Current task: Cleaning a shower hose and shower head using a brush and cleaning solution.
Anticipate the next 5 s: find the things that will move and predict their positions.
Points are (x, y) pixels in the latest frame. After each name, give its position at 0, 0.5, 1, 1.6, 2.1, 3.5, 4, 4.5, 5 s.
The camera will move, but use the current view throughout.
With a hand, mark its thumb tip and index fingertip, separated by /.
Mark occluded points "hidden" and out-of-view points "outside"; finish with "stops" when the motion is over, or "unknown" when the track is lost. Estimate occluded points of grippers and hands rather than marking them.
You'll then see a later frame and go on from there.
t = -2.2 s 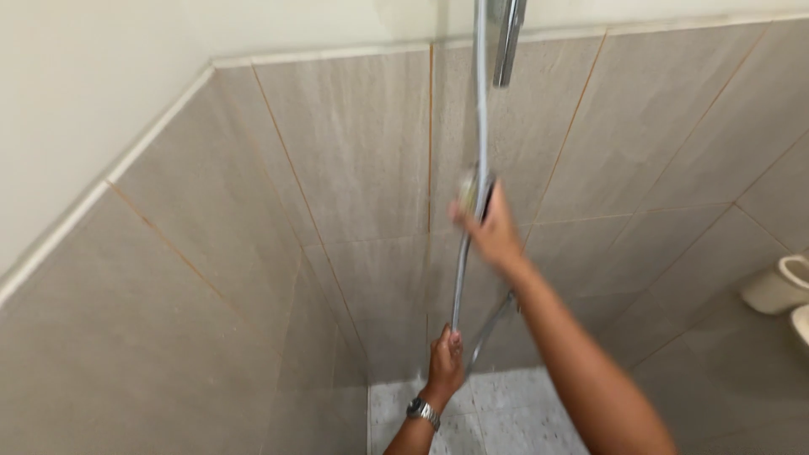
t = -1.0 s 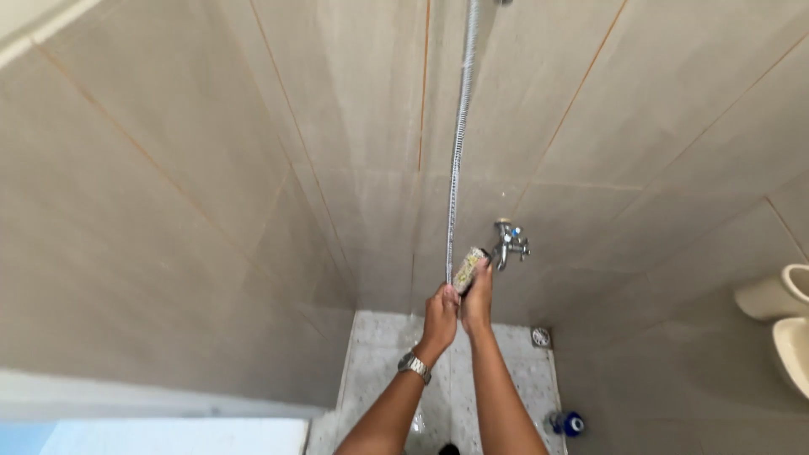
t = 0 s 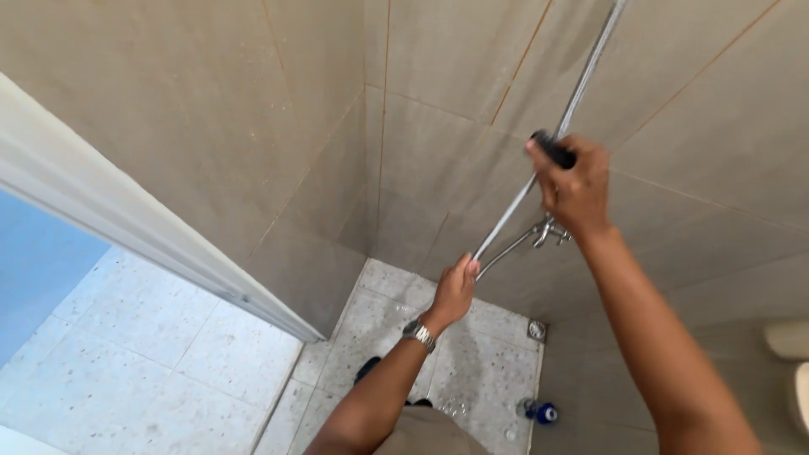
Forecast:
black scrub brush with pale bristles: (552, 149) (537, 139) (507, 147) (506, 132) hidden (469, 184) (445, 227) (429, 216) (455, 206)
flexible metal shower hose: (565, 120) (519, 161) (541, 133) (545, 123) (547, 157) (516, 155) (498, 177) (497, 181) (521, 166)
left hand: (474, 262)/(473, 272) (458, 251)/(460, 266) (460, 252)/(459, 266) (460, 255)/(456, 264) (456, 256)/(453, 265) (447, 253)/(448, 263) (438, 245)/(443, 242) (435, 214)/(437, 212) (456, 209)/(453, 194)
right hand: (529, 176)/(519, 156) (511, 158)/(509, 153) (502, 167)/(492, 151) (518, 146)/(510, 133) unknown

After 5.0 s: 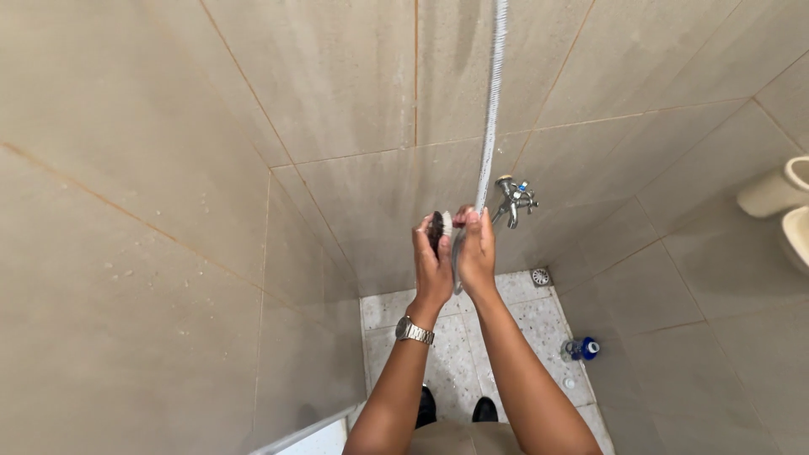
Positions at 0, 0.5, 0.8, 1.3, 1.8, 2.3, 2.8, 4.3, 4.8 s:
black scrub brush with pale bristles: (440, 231) (440, 230) (446, 233) (435, 231) (449, 225) (448, 232) (456, 222) (451, 179) (464, 189)
flexible metal shower hose: (487, 164) (487, 163) (495, 165) (486, 164) (495, 161) (488, 164) (489, 158) (505, 177) (513, 167)
left hand: (444, 237)/(430, 218) (457, 230)/(429, 206) (473, 232)/(437, 204) (457, 229)/(432, 202) (468, 228)/(446, 206) (466, 233)/(446, 213) (473, 224)/(454, 206) (481, 167)/(450, 163) (484, 179)/(457, 177)
right hand: (475, 215)/(462, 221) (478, 191)/(464, 203) (483, 193)/(469, 206) (482, 183)/(468, 200) (489, 175)/(475, 190) (485, 179)/(470, 194) (486, 173)/(472, 186) (493, 54)/(484, 106) (507, 40)/(484, 91)

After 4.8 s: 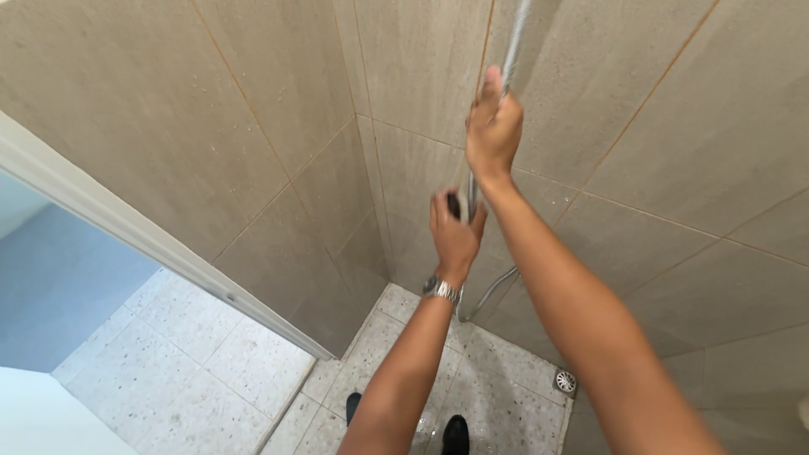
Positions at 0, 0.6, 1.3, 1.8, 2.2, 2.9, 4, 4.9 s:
black scrub brush with pale bristles: (458, 205) (454, 243) (465, 207) (461, 260) (471, 186) (471, 210) (474, 218) (477, 214)
flexible metal shower hose: (473, 187) (470, 184) (480, 164) (487, 178) (513, 135) (487, 180) (489, 198) (517, 152)
left hand: (480, 206)/(457, 192) (472, 242)/(457, 233) (488, 209)/(469, 198) (480, 258)/(470, 250) (486, 189)/(476, 175) (489, 214)/(480, 202) (497, 218)/(479, 207) (491, 218)/(479, 204)
right hand: (492, 78)/(479, 118) (510, 55)/(497, 100) (515, 44)/(504, 91) (511, 50)/(517, 92) (487, 123)/(487, 153) (510, 75)/(511, 120) (490, 116)/(498, 146) (506, 153)/(496, 176)

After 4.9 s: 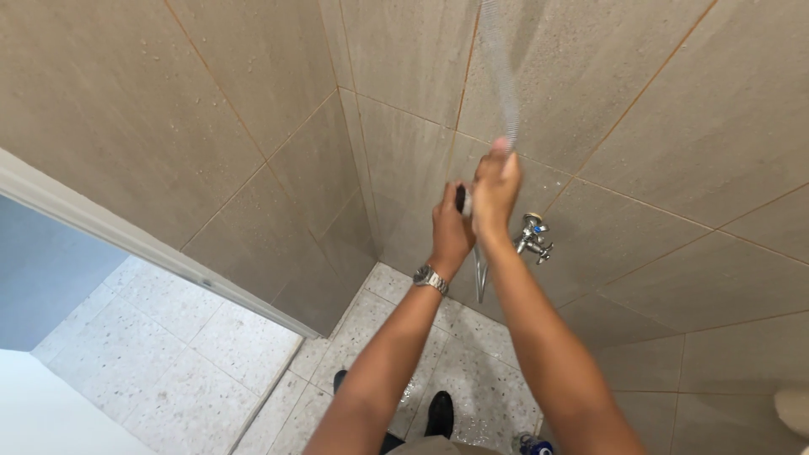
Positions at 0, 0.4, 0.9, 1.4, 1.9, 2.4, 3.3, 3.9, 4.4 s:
black scrub brush with pale bristles: (464, 200) (452, 235) (451, 249) (449, 263) (441, 255) (436, 261) (453, 245) (455, 242) (442, 241)
flexible metal shower hose: (509, 136) (469, 169) (461, 166) (483, 164) (448, 183) (334, 116) (342, 109) (332, 80) outside
left hand: (478, 204)/(467, 189) (467, 232)/(455, 230) (474, 239)/(467, 227) (460, 263)/(450, 252) (460, 255)/(444, 245) (455, 265)/(443, 255) (472, 249)/(464, 231) (471, 249)/(464, 234) (462, 242)/(455, 235)
right hand: (498, 137)/(487, 161) (518, 93)/(511, 110) (414, 232)/(428, 192) (471, 190)/(462, 202) (448, 190)/(447, 193) (485, 178)/(469, 201) (482, 200)/(472, 215) (470, 190)/(464, 213) (461, 236)/(456, 229)

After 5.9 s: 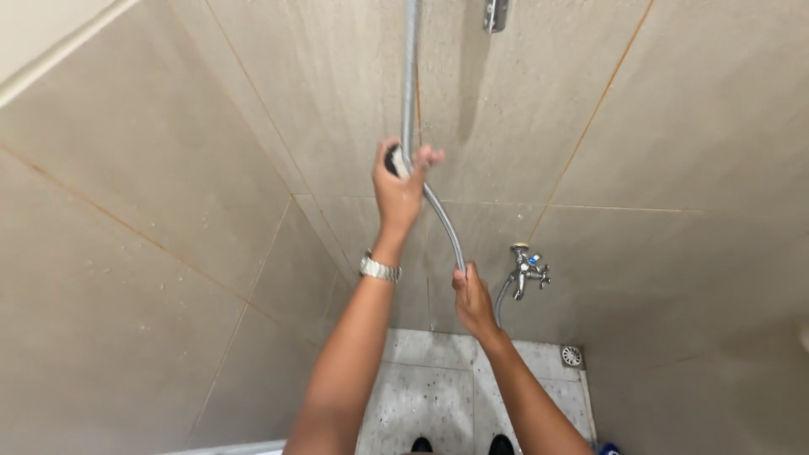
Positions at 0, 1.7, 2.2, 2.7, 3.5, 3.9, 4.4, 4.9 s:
black scrub brush with pale bristles: (397, 161) hidden hidden (567, 295) outside outside stops
flexible metal shower hose: (446, 225) hidden hidden hidden (522, 365) (555, 390) (473, 312) (474, 390)
square chrome shower head: hidden hidden hidden hidden (595, 213) (497, 260) (428, 293) (425, 308)
left hand: (428, 152)/(416, 150) outside unknown

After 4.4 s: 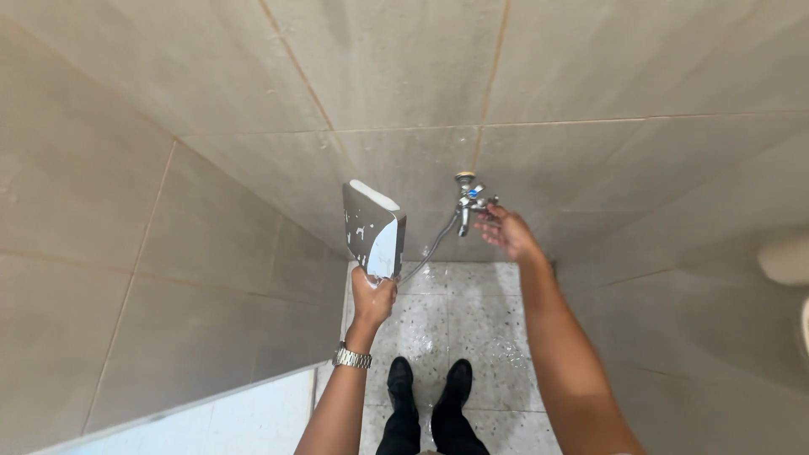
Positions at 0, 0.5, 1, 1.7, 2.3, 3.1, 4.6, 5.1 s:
flexible metal shower hose: (432, 249) (435, 324) (446, 348) (443, 363) (441, 377) hidden (446, 344) (477, 318)
square chrome shower head: (375, 234) (373, 249) (387, 258) (406, 269) (419, 268) (416, 232) (418, 215) (425, 223)
left hand: (397, 273)/(396, 278) (398, 292)/(394, 297) (400, 304)/(395, 307) (405, 314)/(405, 307) (422, 308)/(420, 315) (424, 262)/(423, 263) (408, 211)/(415, 208) (405, 212)/(428, 210)
right hand: (492, 206)/(484, 208) (501, 222)/(508, 202) (530, 219)/(527, 207) (458, 230)/(432, 224) (449, 233)/(425, 232) (410, 248)/(426, 220) (456, 277)/(466, 270) (460, 284)/(477, 276)

